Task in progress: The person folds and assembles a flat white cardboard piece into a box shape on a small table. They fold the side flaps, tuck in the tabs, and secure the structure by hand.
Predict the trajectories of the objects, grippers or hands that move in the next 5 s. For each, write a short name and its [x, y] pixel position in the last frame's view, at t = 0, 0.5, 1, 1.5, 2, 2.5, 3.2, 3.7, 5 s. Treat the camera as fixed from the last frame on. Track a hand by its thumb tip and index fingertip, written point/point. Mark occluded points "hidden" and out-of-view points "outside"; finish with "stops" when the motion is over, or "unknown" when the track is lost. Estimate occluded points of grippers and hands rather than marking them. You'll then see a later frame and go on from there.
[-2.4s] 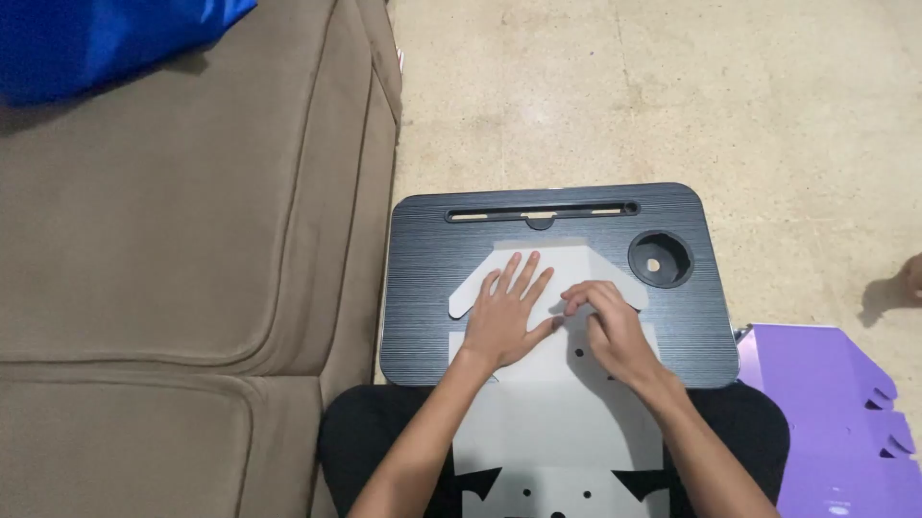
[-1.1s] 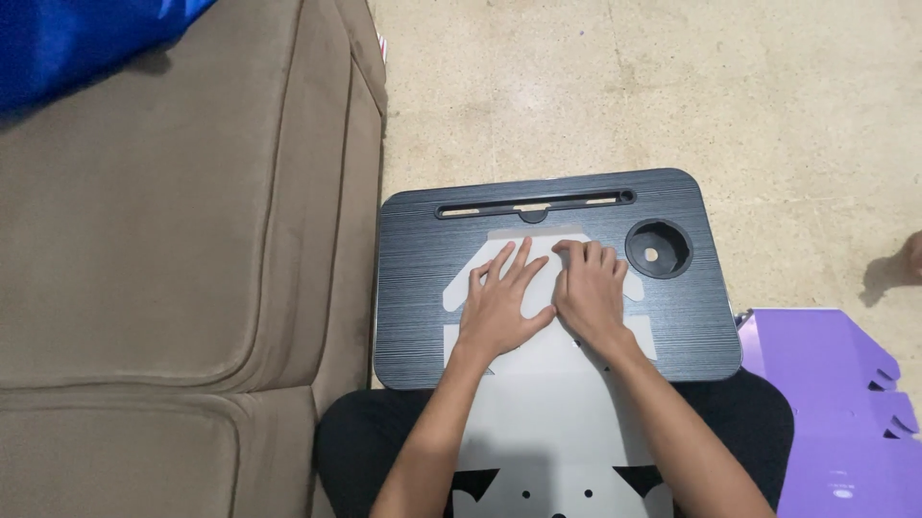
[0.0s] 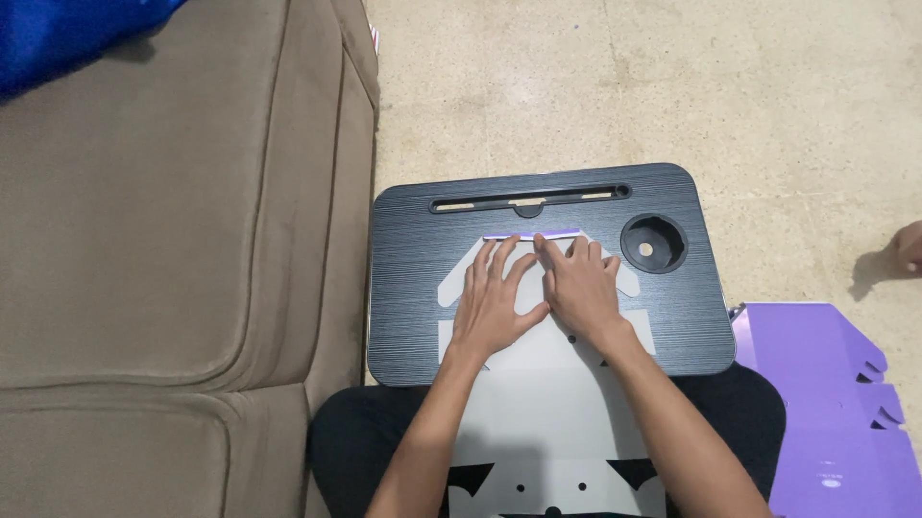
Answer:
left hand: [550, 305]/[536, 256] [548, 307]/[539, 243] [535, 293]/[510, 243] [528, 297]/[513, 244] [531, 289]/[512, 245] [532, 291]/[513, 246] [531, 289]/[512, 245] [531, 288]/[510, 245] [524, 289]/[523, 254]
right hand: [553, 271]/[540, 246] [548, 268]/[544, 261] [566, 267]/[555, 250] [520, 259]/[519, 241] [564, 256]/[556, 241] [578, 262]/[573, 242] [536, 254]/[527, 240] [567, 252]/[557, 239] [615, 264]/[612, 251]

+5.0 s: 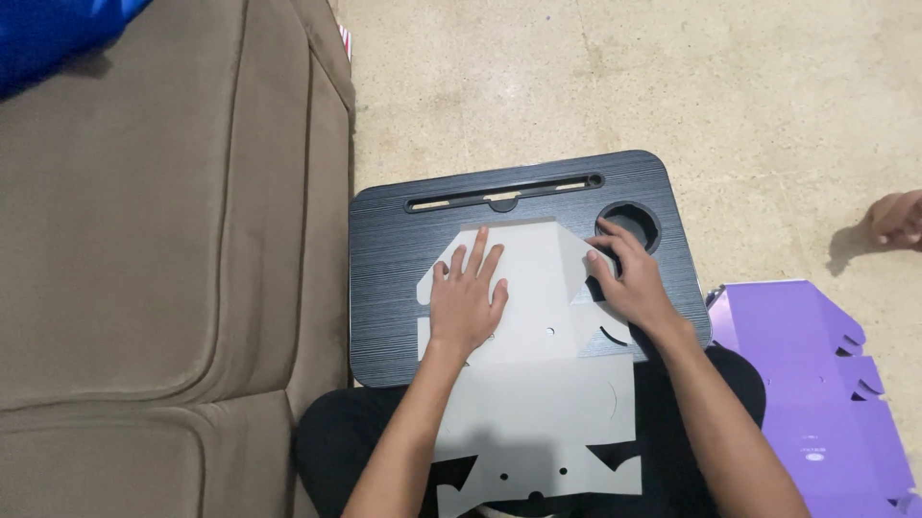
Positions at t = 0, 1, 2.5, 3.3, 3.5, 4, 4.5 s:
left hand: [502, 283]/[500, 248] [554, 290]/[555, 268] [526, 275]/[534, 256] [524, 275]/[541, 247] stops
right hand: [590, 253]/[587, 241] [607, 242]/[606, 242] [568, 261]/[575, 223] [545, 222]/[583, 165] [544, 223]/[582, 165] [547, 258]/[566, 196] [551, 292]/[555, 223]

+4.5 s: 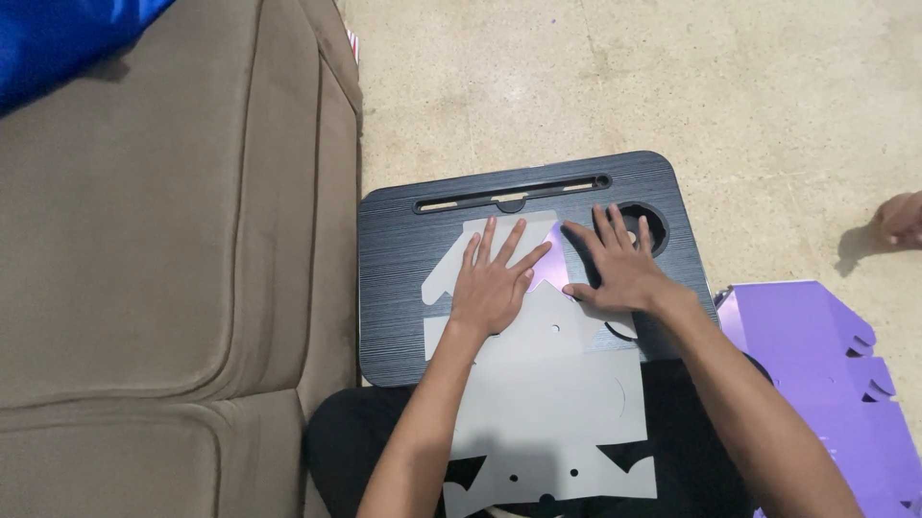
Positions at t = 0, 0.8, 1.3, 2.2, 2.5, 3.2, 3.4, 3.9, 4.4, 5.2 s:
left hand: [531, 270]/[551, 245] [532, 271]/[551, 245] [531, 273]/[550, 246] [528, 271]/[550, 247] [528, 270]/[551, 245] [529, 270]/[550, 247] [528, 270]/[550, 246] [527, 271]/[550, 246] [527, 271]/[550, 245] [526, 261]/[527, 219]
right hand: [561, 292]/[565, 224] [558, 275]/[574, 216] [559, 222]/[580, 174] [555, 267]/[568, 202] [560, 286]/[567, 218] [551, 308]/[559, 250] [548, 337]/[563, 276] [558, 367]/[571, 301] [558, 360]/[569, 305] [504, 319]/[501, 285]

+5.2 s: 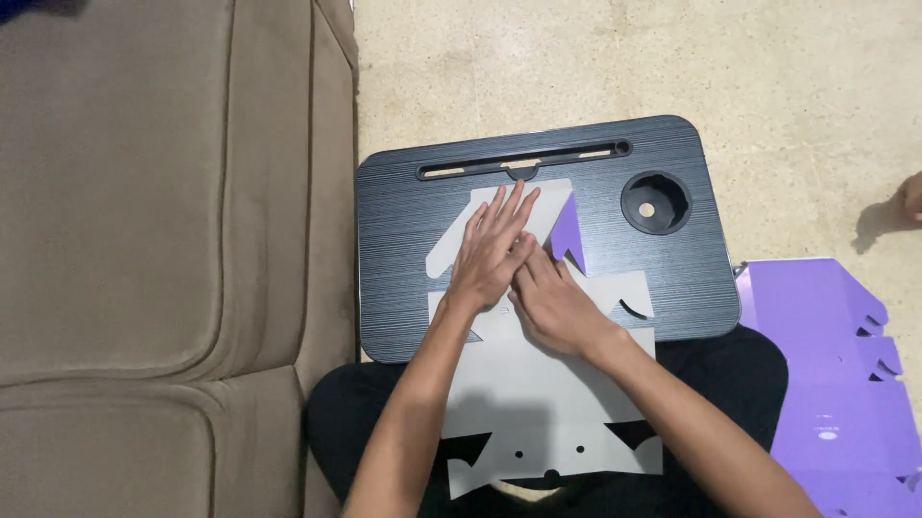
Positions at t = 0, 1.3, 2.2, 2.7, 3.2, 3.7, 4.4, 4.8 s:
left hand: [540, 235]/[539, 188] [519, 233]/[502, 190] [486, 250]/[496, 230] [496, 259]/[506, 233] [496, 259]/[506, 234] [486, 243]/[488, 212] [485, 243]/[483, 217] [492, 260]/[485, 216]
right hand: [511, 295]/[508, 259] [503, 269]/[513, 223] [510, 263]/[514, 227] [513, 265]/[518, 227] [507, 257]/[519, 231] [507, 251]/[517, 229] [507, 252]/[515, 247] [507, 251]/[517, 246]

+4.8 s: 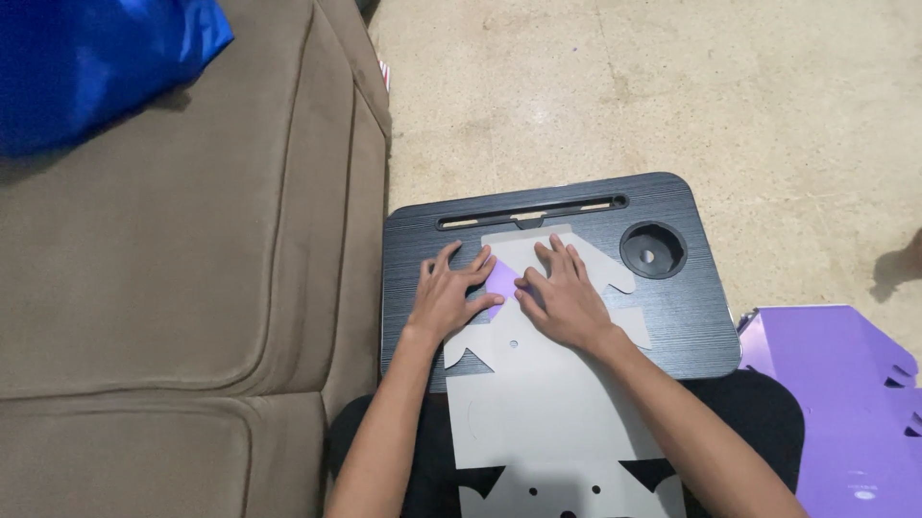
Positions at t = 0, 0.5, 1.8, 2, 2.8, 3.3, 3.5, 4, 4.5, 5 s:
left hand: [501, 301]/[495, 261] [503, 297]/[497, 265] [509, 326]/[496, 261] [502, 280]/[496, 264] [504, 313]/[497, 261] [502, 317]/[496, 262] [504, 317]/[496, 262] [501, 314]/[494, 269] [503, 317]/[495, 266] [497, 302]/[484, 274]
right hand: [515, 292]/[525, 288] [515, 292]/[525, 289] [514, 291]/[525, 290] [515, 292]/[525, 289] [514, 291]/[524, 290] [514, 291]/[524, 289] [515, 292]/[524, 288] [513, 292]/[524, 288] [533, 277]/[526, 281] [582, 258]/[589, 231]

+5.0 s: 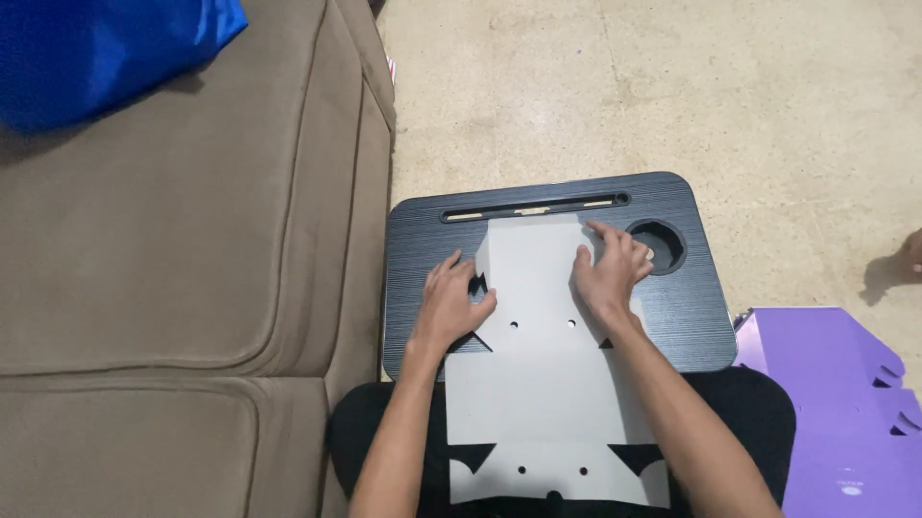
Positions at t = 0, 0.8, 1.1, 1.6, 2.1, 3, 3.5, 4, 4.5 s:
white and purple die-cut cardboard box blank: [546, 358] [554, 342] [547, 350] stops
left hand: [498, 293]/[485, 266] [461, 286]/[479, 270] [445, 307]/[481, 292] [504, 331]/[533, 325] [531, 339]/[540, 315] [546, 335]/[548, 313] [542, 330]/[547, 307] [536, 328]/[551, 298] [539, 330]/[554, 300]
right hand: [582, 252]/[589, 227] [621, 263]/[612, 264] [611, 319]/[598, 325] [615, 325]/[596, 328] [618, 322]/[595, 325] [484, 261]/[504, 205] [486, 265]/[507, 203] [552, 262]/[575, 198] [569, 241]/[584, 202]

